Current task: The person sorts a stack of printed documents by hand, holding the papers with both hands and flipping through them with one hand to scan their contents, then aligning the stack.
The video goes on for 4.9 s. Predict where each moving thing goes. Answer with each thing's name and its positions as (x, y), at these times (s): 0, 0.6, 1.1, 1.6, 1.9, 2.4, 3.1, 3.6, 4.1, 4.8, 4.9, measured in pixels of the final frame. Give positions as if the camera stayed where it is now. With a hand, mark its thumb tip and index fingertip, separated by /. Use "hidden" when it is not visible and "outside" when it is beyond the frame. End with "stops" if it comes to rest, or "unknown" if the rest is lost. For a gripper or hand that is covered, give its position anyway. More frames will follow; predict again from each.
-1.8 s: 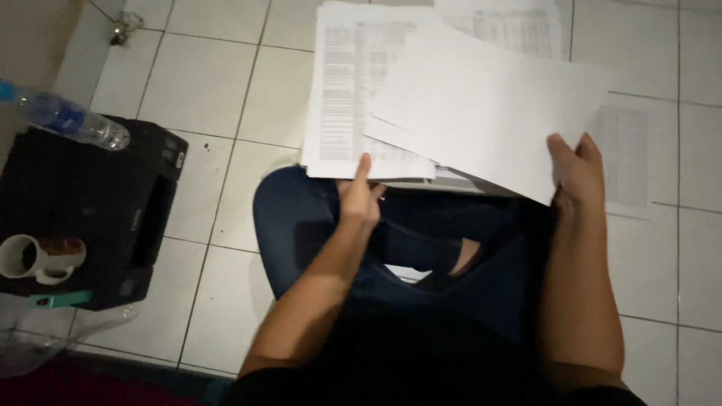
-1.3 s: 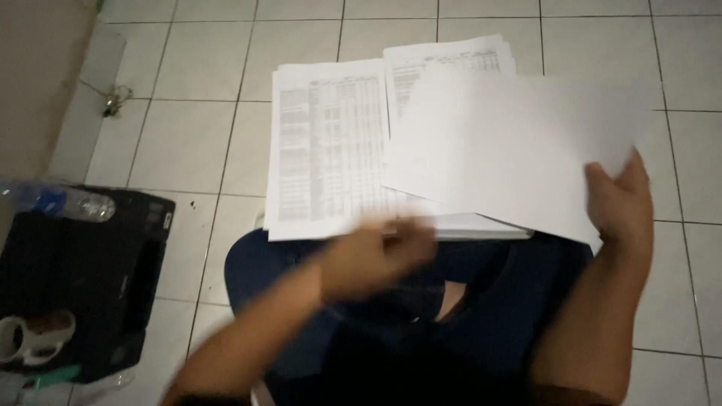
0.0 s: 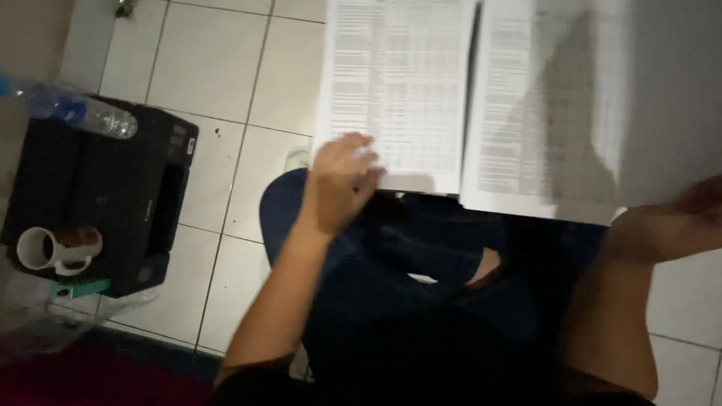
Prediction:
bundle of printed sheets with letterhead: (671, 101) (457, 89) (374, 95) (369, 101) (367, 98) (367, 97) (366, 97) (370, 95) (365, 105) (505, 61) (548, 51)
left hand: (380, 169)/(377, 160) (363, 202)/(356, 181) (358, 204)/(353, 190) (347, 204)/(340, 187) (336, 198)/(286, 167) (318, 191)/(284, 166) (322, 194)/(290, 168) (306, 186)/(305, 169) (320, 178)/(321, 178) (354, 96)/(320, 59) (347, 97)/(350, 93)
right hand: outside (464, 188)/(439, 145) (386, 185)/(367, 162) (385, 191)/(360, 166) (375, 182)/(364, 160) (376, 184)/(370, 164) (375, 183)/(369, 162) (386, 182)/(367, 160) (346, 190)/(355, 161) (624, 131)/(621, 124) (630, 129)/(647, 102)

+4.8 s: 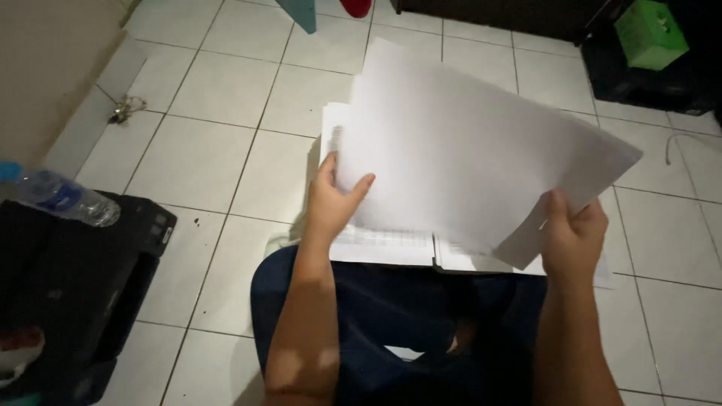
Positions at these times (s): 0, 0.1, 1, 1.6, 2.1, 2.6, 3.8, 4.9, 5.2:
bundle of printed sheets with letterhead: (474, 152) (496, 148) (489, 159) (447, 180) (439, 191) (449, 180) (637, 194) (498, 189) (498, 190)
left hand: (370, 175)/(337, 151) (369, 174)/(371, 171) (380, 184)/(326, 134) (358, 179)/(318, 153) (352, 175)/(315, 143) (350, 173)/(336, 146) (464, 245)/(469, 236) (476, 266)/(468, 251) (478, 265)/(465, 256)
right hand: (554, 192)/(550, 190) (557, 192)/(561, 177) (602, 210)/(607, 200) (542, 199)/(566, 170) (533, 190)/(562, 169) (510, 202)/(524, 179) (651, 231)/(648, 214) (504, 267)/(495, 236) (495, 270)/(492, 237)

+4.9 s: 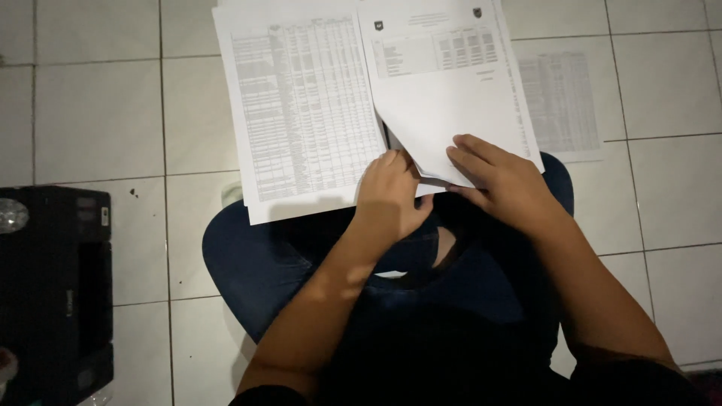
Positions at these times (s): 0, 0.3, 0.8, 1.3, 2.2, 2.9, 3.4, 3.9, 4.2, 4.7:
bundle of printed sheets with letterhead: (446, 90) (445, 92) (445, 86) (430, 89) (267, 120) (500, 80) (496, 65) (454, 95) (435, 94) (414, 70)
left hand: (429, 195)/(418, 179) (430, 195)/(414, 187) (417, 187)/(417, 185) (410, 177)/(417, 168) (264, 207)/(261, 212) (408, 278)/(401, 276) (441, 198)/(422, 172) (419, 180)/(414, 193) (420, 177)/(424, 184) (299, 221)/(277, 197)
right hand: (462, 189)/(448, 153) (452, 194)/(444, 155) (486, 166)/(462, 145) (472, 181)/(446, 150) (279, 223)/(275, 187) (622, 54)/(625, 75) (524, 148)/(484, 110) (476, 171)/(461, 155) (463, 186)/(455, 156) (465, 122)/(445, 104)

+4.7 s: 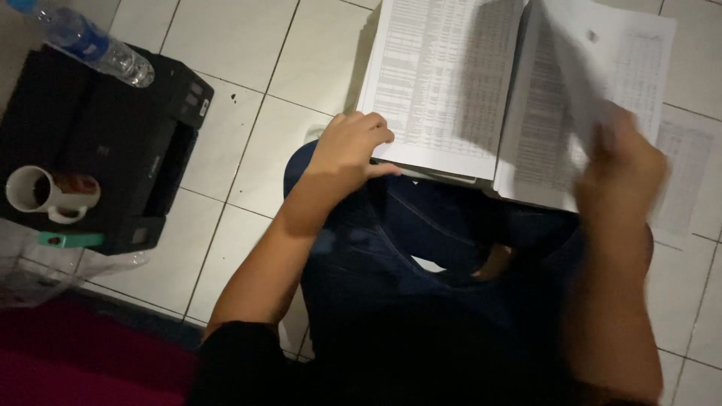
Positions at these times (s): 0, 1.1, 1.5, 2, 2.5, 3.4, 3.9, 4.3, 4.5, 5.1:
bundle of printed sheets with letterhead: (581, 73) (670, 87) (594, 94) (596, 94) (486, 52) (424, 75) (429, 79) (447, 59) (487, 20) (695, 89)
left hand: (399, 175)/(388, 146) (542, 171)/(539, 168) (532, 201)/(514, 181) (542, 170)/(545, 175) (392, 161)/(391, 137) (386, 158)/(390, 138) (381, 147)/(381, 150) (356, 111)/(331, 79) (379, 80)/(359, 89) (394, 79)/(374, 91)
right hand: (609, 140)/(598, 117) outside (594, 180)/(577, 158) (589, 203)/(573, 161) (504, 121)/(491, 77) (428, 136)/(409, 115) (403, 158)/(410, 124) (425, 136)/(419, 116) (551, 124)/(540, 103) (713, 125)/outside

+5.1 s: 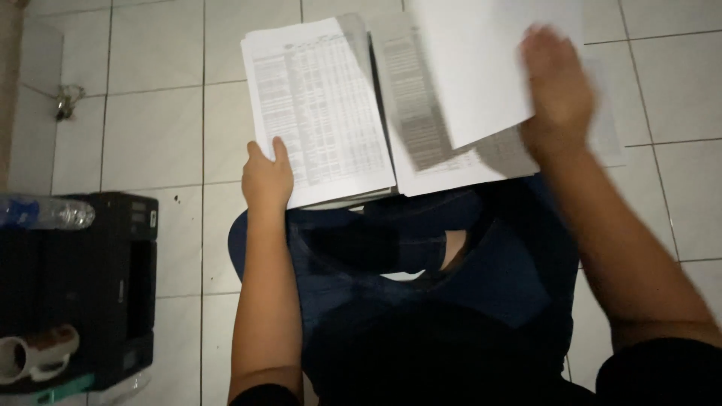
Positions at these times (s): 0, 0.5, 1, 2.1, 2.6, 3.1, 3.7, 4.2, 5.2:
bundle of printed sheets with letterhead: (496, 56) (447, 62) (463, 77) (466, 69) (453, 67) (450, 63) (456, 97) (449, 90) (321, 90)
stack of printed table pages: (318, 113) (314, 91) (333, 105) stops
left hand: (274, 138)/(268, 152) (275, 116)/(256, 121) (316, 120)/(282, 113) (420, 205)/(414, 161) (427, 205)/(415, 158) (447, 182)/(440, 170) (438, 192)/(426, 189) (434, 179)/(428, 184) (327, 193)/(316, 167)
right hand: (528, 77)/(529, 45) (492, 123)/(476, 91) (491, 130)/(483, 102) (499, 139)/(489, 112) (488, 138)/(469, 112) (507, 138)/(489, 124) (485, 178)/(464, 157) (474, 176)/(456, 155) (359, 142)/(342, 130)

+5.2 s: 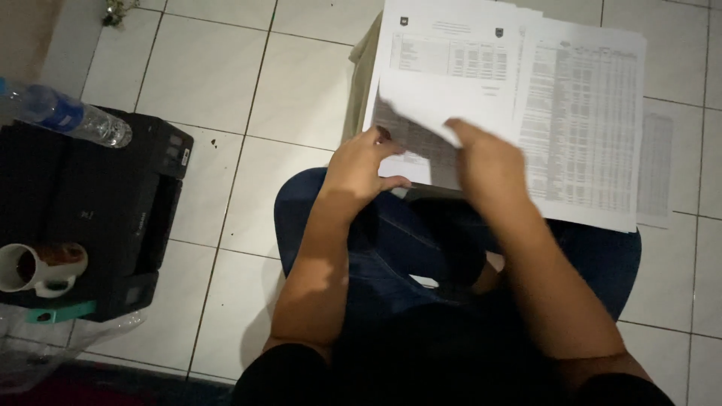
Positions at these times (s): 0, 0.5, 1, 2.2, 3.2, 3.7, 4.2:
bundle of printed sheets with letterhead: (446, 77) (442, 92) (452, 76) (613, 100) (585, 116) (578, 109) (455, 75)
left hand: (406, 184)/(401, 155) (401, 163)/(401, 163) (403, 140)/(406, 141) (506, 173)/(509, 164) (523, 199)/(515, 202) (489, 167)/(499, 158) (403, 182)/(398, 159)
right hand: (469, 142)/(450, 124) (414, 177)/(428, 147) (431, 161)/(429, 150) (677, 101)/(660, 110) (588, 210)/(566, 181) (601, 206)/(584, 175) (462, 138)/(445, 124)

